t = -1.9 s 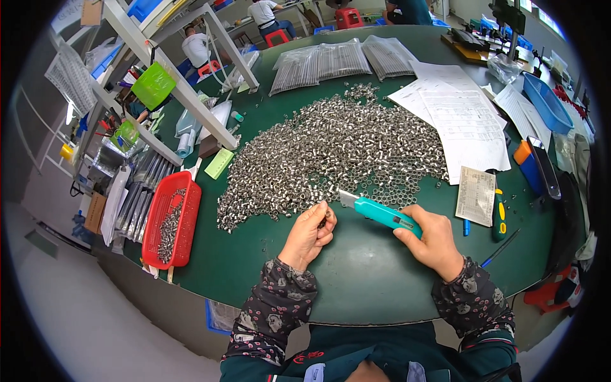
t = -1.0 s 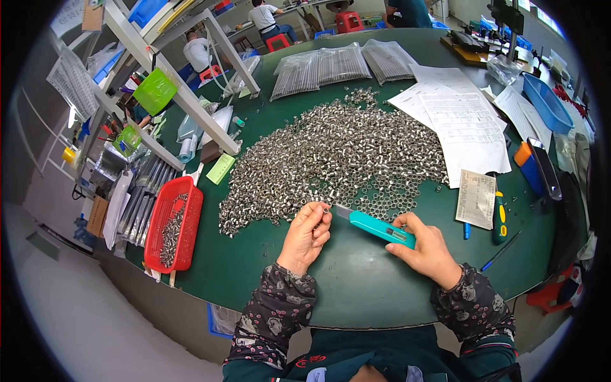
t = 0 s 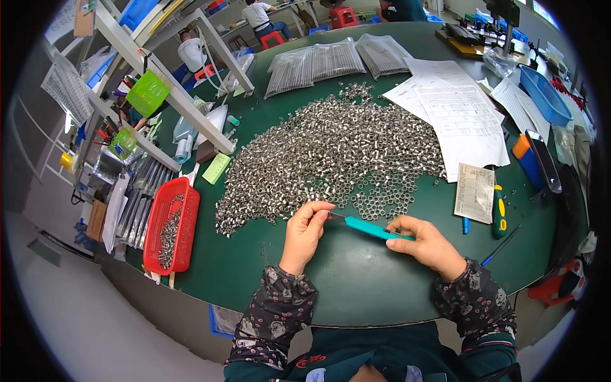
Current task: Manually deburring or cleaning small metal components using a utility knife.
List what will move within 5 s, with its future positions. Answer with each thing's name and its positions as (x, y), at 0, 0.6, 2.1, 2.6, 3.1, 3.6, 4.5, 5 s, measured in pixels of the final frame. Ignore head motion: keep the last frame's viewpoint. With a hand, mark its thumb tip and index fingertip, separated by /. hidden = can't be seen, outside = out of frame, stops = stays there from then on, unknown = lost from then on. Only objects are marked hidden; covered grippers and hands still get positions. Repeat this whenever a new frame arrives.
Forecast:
teal utility knife: (373, 230) (372, 229) (371, 230) (375, 227) (373, 231) (372, 224) (370, 232) (378, 216)
left hand: (323, 211)/(330, 205) (318, 206)/(324, 203) (315, 207)/(320, 205) (322, 213)/(321, 201) (323, 215)/(321, 200) (318, 210)/(323, 208) (321, 211)/(325, 207) (309, 204)/(320, 216)
right hand: (386, 246)/(391, 233) (384, 246)/(389, 231) (383, 246)/(388, 233) (389, 243)/(390, 234) (387, 249)/(391, 232) (390, 241)/(394, 222) (385, 248)/(386, 237) (391, 236)/(397, 218)

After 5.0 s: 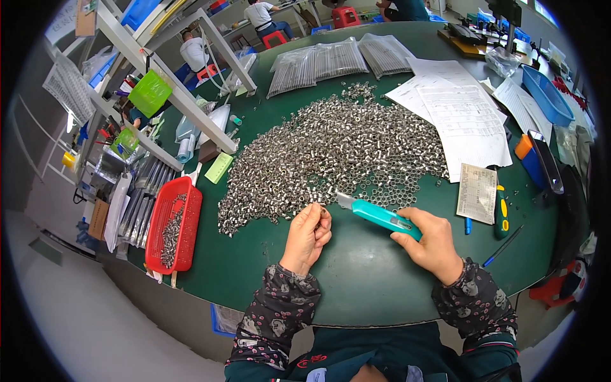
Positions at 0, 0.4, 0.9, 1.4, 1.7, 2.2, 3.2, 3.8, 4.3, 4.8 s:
teal utility knife: (381, 216) (388, 207) (391, 203) (382, 213) (375, 227) stops
small metal ring: hidden hidden hidden (324, 205) (325, 202) (328, 210) (329, 216) (330, 220) (328, 207) (328, 209)
left hand: (313, 203)/(323, 215) (313, 203)/(322, 216) (343, 209)/(334, 205) (318, 206)/(321, 201) (318, 206)/(325, 198) (322, 207)/(329, 207) (322, 207)/(327, 216) (326, 212)/(329, 221) (323, 209)/(324, 203) (323, 211)/(325, 205)
right hand: (394, 236)/(400, 218) (399, 229)/(405, 211) (401, 225)/(409, 208) (395, 235)/(402, 216) (388, 244)/(390, 227) (388, 245)/(390, 229) (393, 242)/(396, 225) (403, 234)/(403, 214) (391, 240)/(395, 226) (390, 242)/(394, 229)

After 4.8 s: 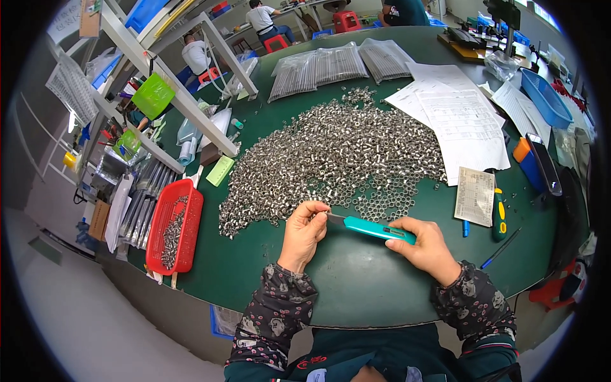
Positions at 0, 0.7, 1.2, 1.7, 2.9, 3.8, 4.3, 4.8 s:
teal utility knife: (374, 229) (379, 232) (373, 231) (375, 224) (375, 228) (389, 203) (378, 223) (374, 229)
small metal ring: (327, 212) (317, 204) (326, 209) stops
left hand: (323, 214)/(324, 208) (312, 208)/(314, 201) (320, 211)/(323, 206) stops
right hand: (388, 245)/(392, 231) (394, 245)/(398, 226) (388, 246)/(390, 234) (392, 239)/(398, 222) (388, 246)/(393, 230) (400, 224)/(409, 207) (391, 238)/(396, 225) (388, 243)/(392, 232)

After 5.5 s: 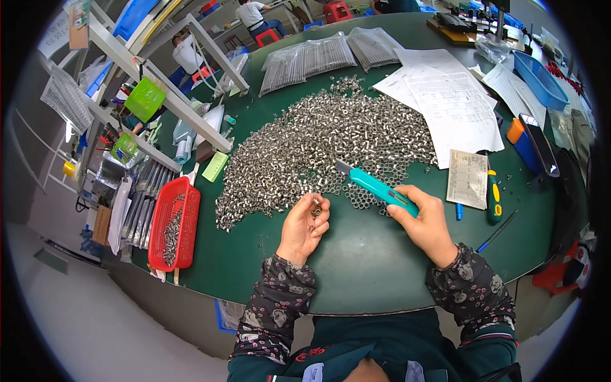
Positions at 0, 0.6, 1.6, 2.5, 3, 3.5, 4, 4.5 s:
teal utility knife: (379, 188) (377, 187) (364, 219) (371, 201) (366, 214) (366, 217) (368, 208) (365, 215)
left hand: (308, 195)/(319, 200) (353, 208)/(349, 205) (312, 197)/(320, 200) (307, 196)/(317, 202) (310, 199)/(315, 191) (312, 201)/(319, 200) (306, 196)/(317, 194) (313, 200)/(317, 195)
right hand: (388, 209)/(395, 195) (388, 208)/(395, 192) (377, 233)/(381, 220) (386, 219)/(391, 201) (380, 229)/(384, 211) (379, 231)/(381, 216) (383, 224)/(387, 205) (379, 229)/(382, 216)

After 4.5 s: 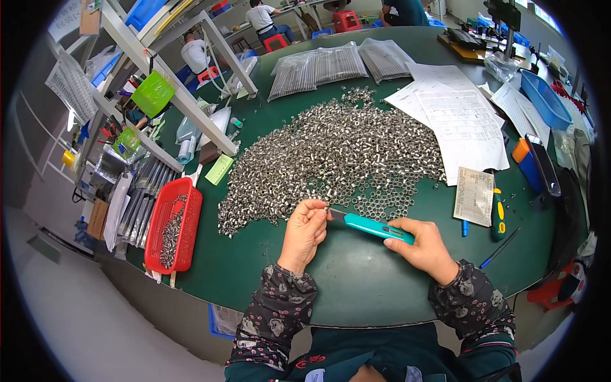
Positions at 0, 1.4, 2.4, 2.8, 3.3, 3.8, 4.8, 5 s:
teal utility knife: (374, 227) (376, 225) (394, 201) (397, 192) (392, 199) (388, 204) (375, 229) (375, 228)
small metal ring: hidden hidden hidden hidden hidden (341, 213) (329, 210) (329, 210)
left hand: (322, 210)/(326, 205) (319, 208)/(325, 203) (323, 210)/(327, 206) (360, 220)/(357, 218) (357, 221)/(353, 219) (341, 216)/(339, 214) (321, 204)/(329, 206) (321, 205)/(329, 208)
right hand: (387, 243)/(390, 229) (389, 242)/(393, 224) (404, 223)/(412, 206) (406, 216)/(412, 200) (400, 223)/(408, 206) (398, 226)/(405, 209) (387, 245)/(388, 233) (388, 243)/(391, 228)

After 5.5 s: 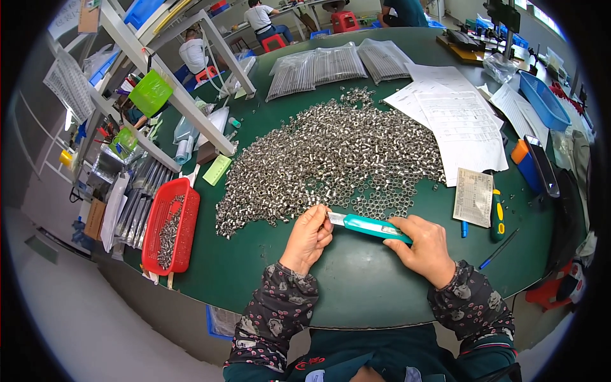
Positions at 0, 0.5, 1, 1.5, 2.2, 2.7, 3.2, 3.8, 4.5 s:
small metal ring: (327, 212) (316, 203) (320, 204) (328, 213) (326, 208) (326, 208) (329, 213) (325, 207) (329, 216)
left hand: (319, 205)/(329, 214) (309, 202)/(318, 202) (311, 204)/(322, 202) (322, 209)/(332, 209) (320, 210)/(327, 202) (319, 208)/(327, 204) (324, 211)/(330, 208) (318, 206)/(325, 205) (321, 205)/(329, 217)

